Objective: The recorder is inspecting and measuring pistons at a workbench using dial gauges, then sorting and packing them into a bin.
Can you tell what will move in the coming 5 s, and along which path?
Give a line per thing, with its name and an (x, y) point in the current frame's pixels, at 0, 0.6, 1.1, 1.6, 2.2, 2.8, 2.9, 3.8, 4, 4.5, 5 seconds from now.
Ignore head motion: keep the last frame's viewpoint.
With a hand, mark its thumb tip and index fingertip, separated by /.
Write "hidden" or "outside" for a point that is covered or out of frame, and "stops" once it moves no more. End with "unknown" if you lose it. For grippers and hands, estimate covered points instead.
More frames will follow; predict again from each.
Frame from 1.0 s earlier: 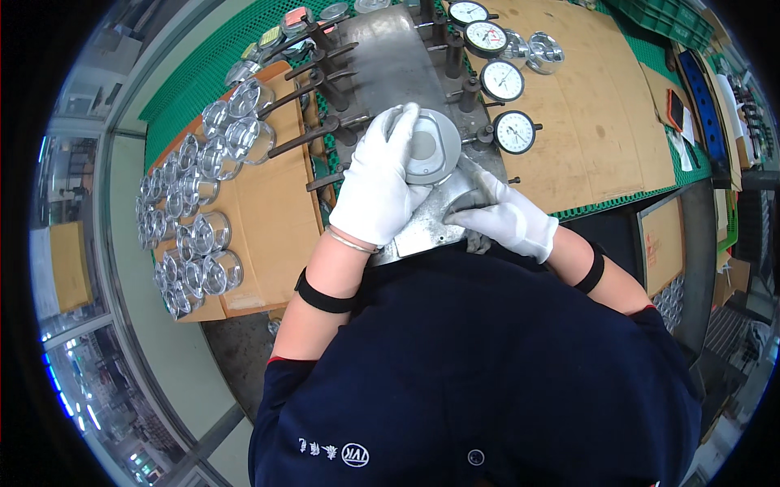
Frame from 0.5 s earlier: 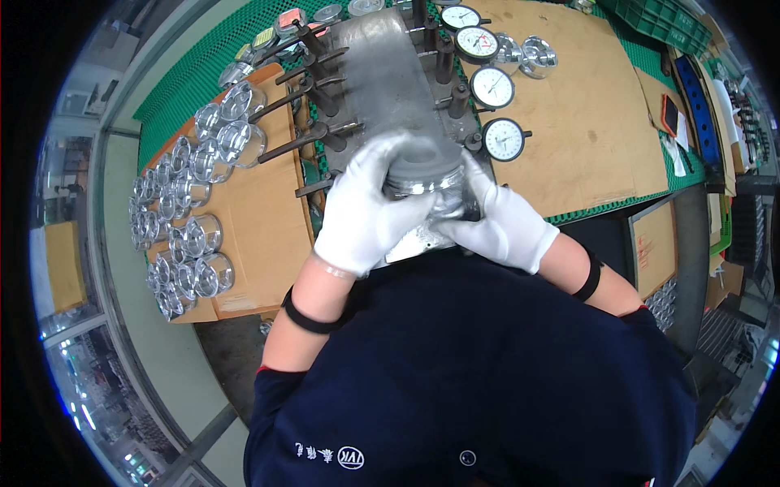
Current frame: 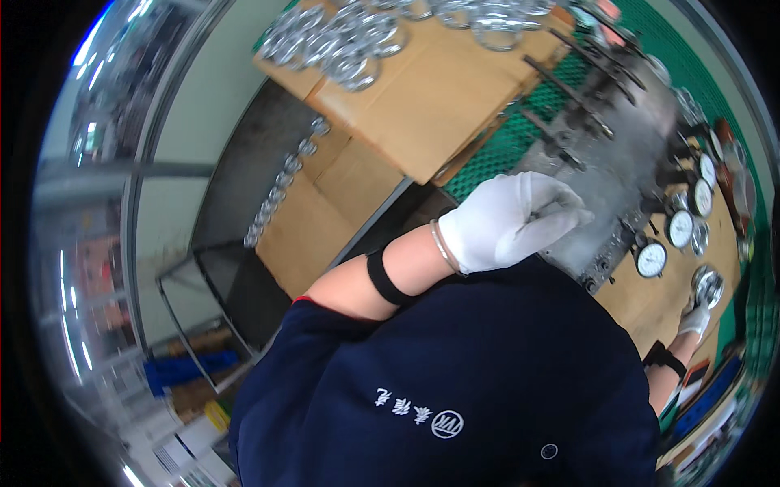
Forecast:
silver metal piston: (707, 286) (704, 260) stops
silver metal piston: (355, 67) (355, 67) (357, 74) (385, 109) (422, 124) (595, 229) (601, 226) (634, 203) (635, 204) (678, 312) (703, 303)
silver metal piston: (323, 50) (323, 50) (323, 49) (338, 77) (374, 92) stops
silver metal piston: (383, 34) (383, 34) (383, 39) (412, 68) (445, 90) stops
silver metal piston: (350, 24) (350, 24) (350, 21) (373, 42) (410, 56) stops
left hand: (566, 223)/(572, 211) (444, 141)/(434, 127) (356, 66)/(366, 39) (384, 95)/(396, 74) (407, 120)/(419, 71) (548, 222)/(605, 190) (558, 233)/(616, 195) (579, 206)/(642, 182) (581, 207)/(641, 182) (580, 244)/(616, 213) (415, 105)/(393, 76)
right hand: (701, 290)/(699, 294) (702, 277)/(696, 271) (668, 334)/(668, 326) (657, 334)/(656, 327) (679, 291)/(687, 272) (561, 245)/(619, 198) (572, 238)/(626, 195) (569, 245)/(607, 218) (567, 246)/(603, 220) (664, 294)/(667, 271) (706, 296)/(704, 286)

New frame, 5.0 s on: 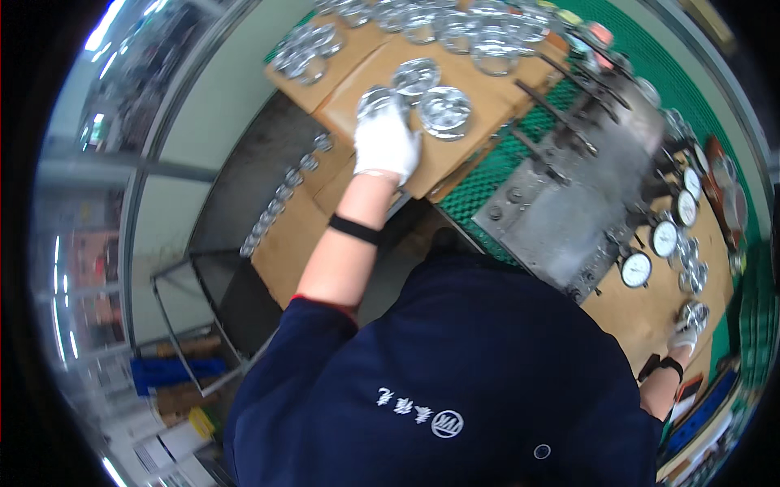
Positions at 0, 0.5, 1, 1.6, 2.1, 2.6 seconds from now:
silver metal piston: (692, 318) (689, 294) (694, 300) stops
silver metal piston: (381, 108) (377, 113) (385, 107) (382, 109) (517, 191) (573, 230)
left hand: (416, 125)/(398, 96) (393, 126)/(389, 109) (404, 126)/(400, 107) (403, 129)/(397, 103) (507, 166)/(523, 140) (544, 242)/(596, 200)
right hand: (696, 312)/(694, 302) (681, 303)/(683, 302) (674, 333)/(668, 329) (700, 317)/(710, 315) (516, 266)/(586, 192) (556, 256)/(609, 209)

